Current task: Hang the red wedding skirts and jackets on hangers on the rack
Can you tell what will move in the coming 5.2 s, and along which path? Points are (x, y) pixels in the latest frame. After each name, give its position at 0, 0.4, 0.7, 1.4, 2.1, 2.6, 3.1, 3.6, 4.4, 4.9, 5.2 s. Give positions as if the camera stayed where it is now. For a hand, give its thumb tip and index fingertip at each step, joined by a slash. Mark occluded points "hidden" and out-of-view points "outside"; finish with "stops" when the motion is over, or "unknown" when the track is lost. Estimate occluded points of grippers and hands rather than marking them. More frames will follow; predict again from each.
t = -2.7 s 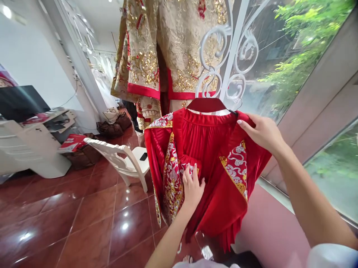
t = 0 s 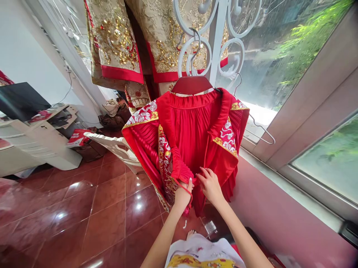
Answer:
red embroidered pleated skirt: (189, 149) (189, 149) (189, 151) (189, 150) (188, 151) (187, 150) (187, 150) (188, 150) (187, 155) (187, 159) (186, 160)
left hand: (191, 179)/(193, 184) (187, 182)/(189, 191) (187, 183)/(190, 192) (190, 187)/(192, 189) unknown
right hand: (203, 181)/(195, 176) (208, 188)/(202, 180) (214, 191)/(209, 182) (202, 180)/(202, 181) (202, 183)/(205, 188) (204, 183)/(204, 187) (202, 184)/(204, 188) (201, 177)/(202, 182) (208, 157)/(207, 161) (205, 151)/(204, 160) (205, 145)/(208, 151)

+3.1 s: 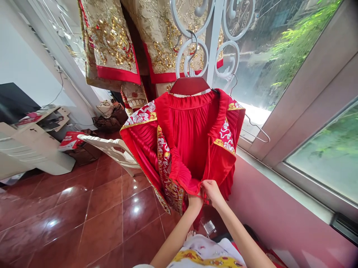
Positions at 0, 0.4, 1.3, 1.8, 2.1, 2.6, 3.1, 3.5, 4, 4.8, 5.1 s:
red embroidered pleated skirt: (186, 150) (187, 150) (186, 156) (186, 159) (185, 160) (187, 163) (189, 164) (191, 162) (195, 168) (186, 169) (187, 172)
left hand: (204, 185)/(206, 186) (201, 183)/(201, 182) (207, 184)/(207, 189) (196, 178)/(194, 183) (201, 160)/(200, 158) (161, 130)/(172, 118) (153, 114)/(155, 114) (132, 72)/(135, 79) (135, 93)/(138, 101) (123, 112)/(126, 116) (157, 89)/(156, 98)
right hand: (202, 183)/(204, 188) (200, 177)/(201, 181) (207, 157)/(207, 160) (204, 151)/(203, 160) (204, 145)/(206, 150) (222, 125)/(219, 110) (231, 110)/(229, 109) (234, 82)/(235, 88) (235, 90)/(226, 104) (198, 81)/(209, 98) (226, 79)/(219, 85)

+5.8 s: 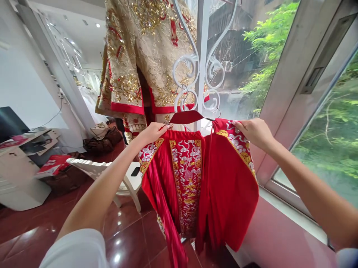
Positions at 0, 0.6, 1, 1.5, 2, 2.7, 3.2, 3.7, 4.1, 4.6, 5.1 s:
red embroidered pleated skirt: (199, 186) (202, 181) (197, 184) (193, 184) (197, 187) (188, 186) (192, 188) (191, 191) (186, 190) (186, 188) (189, 185)
left hand: (168, 127)/(159, 133) (170, 127)/(161, 134) (169, 127)/(159, 132) (168, 126)/(158, 132) (169, 127)/(159, 132) (159, 122)/(154, 133) (155, 119)/(157, 124) (169, 129)/(169, 129) (165, 131)/(162, 132) (161, 133)/(163, 125) (157, 127)/(157, 126)
right hand: (233, 122)/(244, 133) (244, 122)/(247, 128) (243, 145)/(239, 138) (239, 156)/(236, 155) (239, 145)/(236, 150) (226, 122)/(223, 126) (233, 113)/(226, 124) (208, 133)/(207, 129) (219, 128)/(216, 127) (216, 125)/(212, 124) (225, 126)/(230, 125)

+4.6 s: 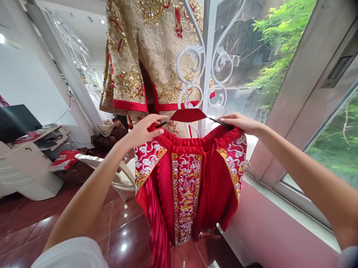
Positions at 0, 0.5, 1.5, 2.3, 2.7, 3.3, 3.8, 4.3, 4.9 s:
red embroidered pleated skirt: (189, 190) (193, 186) (183, 191) (187, 187) (188, 188) (190, 187) (187, 186) (186, 179) (188, 185)
left hand: (164, 131)/(166, 123) (159, 126)/(160, 124) (204, 162)/(205, 167) (205, 191)/(209, 198) (214, 196)/(216, 204) (196, 184)/(201, 183) (205, 174)/(198, 170) (196, 177)/(193, 177) (170, 186)/(163, 192)
right hand: (222, 123)/(217, 123) (232, 124)/(237, 123) (211, 139)/(214, 146) (211, 176)/(209, 181) (204, 180)/(200, 185) (201, 185)/(197, 185) (203, 186)/(198, 186) (203, 186)/(199, 190) (209, 180)/(210, 189)

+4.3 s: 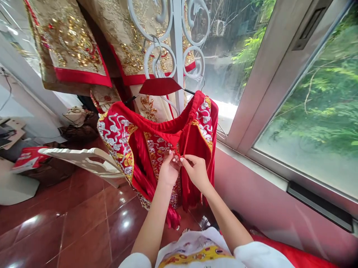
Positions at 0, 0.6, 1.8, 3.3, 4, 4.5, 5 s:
red embroidered pleated skirt: (165, 155) (166, 160) (165, 165) (167, 164) (168, 163) (166, 165) (170, 166)
left hand: (175, 151)/(172, 153) (148, 163)/(142, 169) (173, 137)/(166, 142) (179, 105)/(179, 104) (168, 113)/(169, 114) (170, 105)/(167, 105) (146, 96)/(146, 98)
right hand: (182, 159)/(179, 163) (186, 152)/(188, 160) (194, 126)/(204, 131) (182, 105)/(176, 106) (190, 107)/(188, 110) (187, 100)/(188, 102) (195, 98)/(196, 100)

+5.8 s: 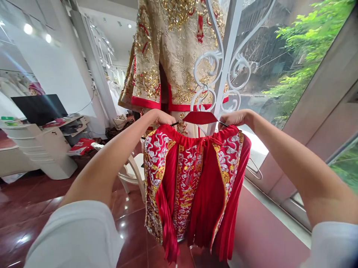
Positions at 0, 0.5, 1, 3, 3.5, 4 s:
red embroidered pleated skirt: (193, 190) (197, 187) (195, 184) (178, 177) (196, 160) (196, 160)
left hand: (175, 130)/(177, 128) (177, 122)/(177, 122) (169, 134)/(173, 138) (136, 132)/(137, 134) (248, 223)/(252, 224) unknown
right hand: (222, 134)/(219, 132) (230, 120)/(230, 123) (232, 138)/(228, 140) (252, 164)/(255, 151) outside unknown

